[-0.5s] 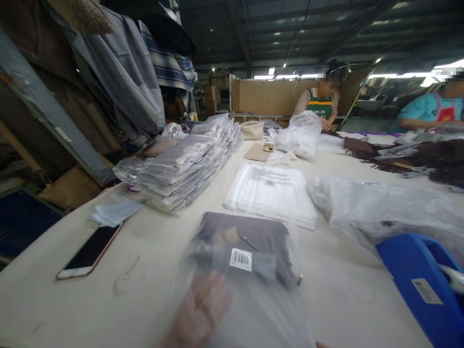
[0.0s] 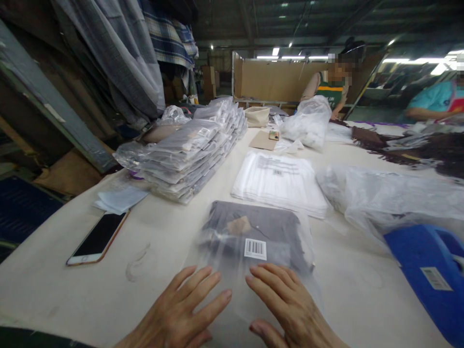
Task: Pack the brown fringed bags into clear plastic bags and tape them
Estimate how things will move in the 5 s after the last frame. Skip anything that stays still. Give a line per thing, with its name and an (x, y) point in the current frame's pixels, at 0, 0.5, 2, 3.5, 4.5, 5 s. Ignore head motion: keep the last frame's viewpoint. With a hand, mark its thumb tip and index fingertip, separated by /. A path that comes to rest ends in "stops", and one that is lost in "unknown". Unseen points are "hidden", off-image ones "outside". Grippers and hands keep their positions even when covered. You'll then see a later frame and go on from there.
brown fringed bag: (254, 237) (254, 237) (259, 222) (258, 239) stops
clear plastic bag with barcode: (252, 266) (250, 266) (250, 202) (259, 261) stops
left hand: (209, 325)/(227, 289) (176, 280)/(172, 279) (203, 240)/(210, 222) unknown
right hand: (257, 317)/(251, 283) (295, 281)/(281, 267) (297, 141)/(297, 147) outside/(427, 331) (363, 208)/(368, 204) (397, 238)/(391, 243)

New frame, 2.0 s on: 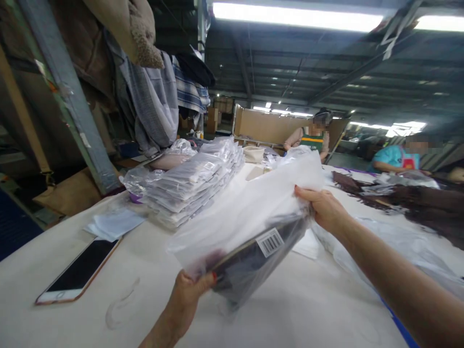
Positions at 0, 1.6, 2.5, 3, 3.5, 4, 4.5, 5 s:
brown fringed bag: (257, 259) (269, 282) stops
clear plastic bag with barcode: (250, 237) (254, 306) stops
small clear printed packet: hidden hidden hidden (399, 299) (384, 299) (370, 335) outside outside
right hand: (292, 190)/(292, 193) outside (350, 250)/(353, 247) (382, 284)/(378, 290) (404, 335)/(405, 342) outside/(376, 332) (364, 335)/(344, 317) (340, 334)/(329, 314)

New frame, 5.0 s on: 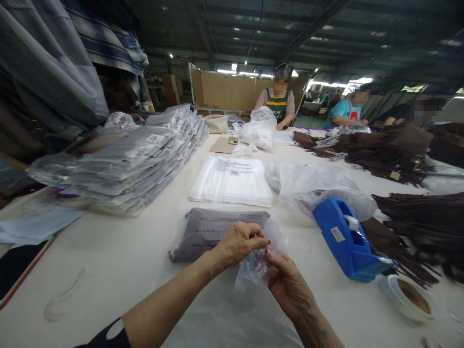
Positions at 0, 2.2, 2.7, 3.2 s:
clear plastic bag with barcode: (216, 266) (226, 267) (229, 267) (227, 273)
right hand: (264, 252)/(261, 242) (215, 236)/(213, 225) (218, 250)/(234, 229) (266, 281)/(254, 264)

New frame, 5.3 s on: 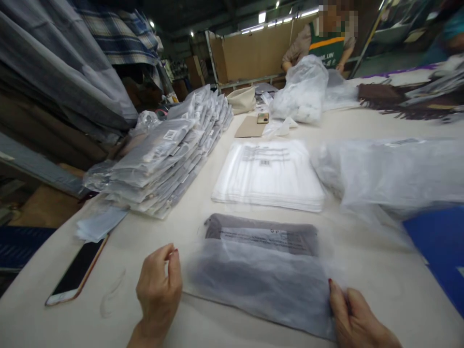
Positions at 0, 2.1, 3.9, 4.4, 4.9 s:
clear plastic bag with barcode: (257, 276) (253, 269) hidden hidden (242, 268)
strip of clear tape: hidden hidden outside outside (216, 291)
left hand: (183, 253)/(185, 246) (259, 267)/(267, 244) unknown

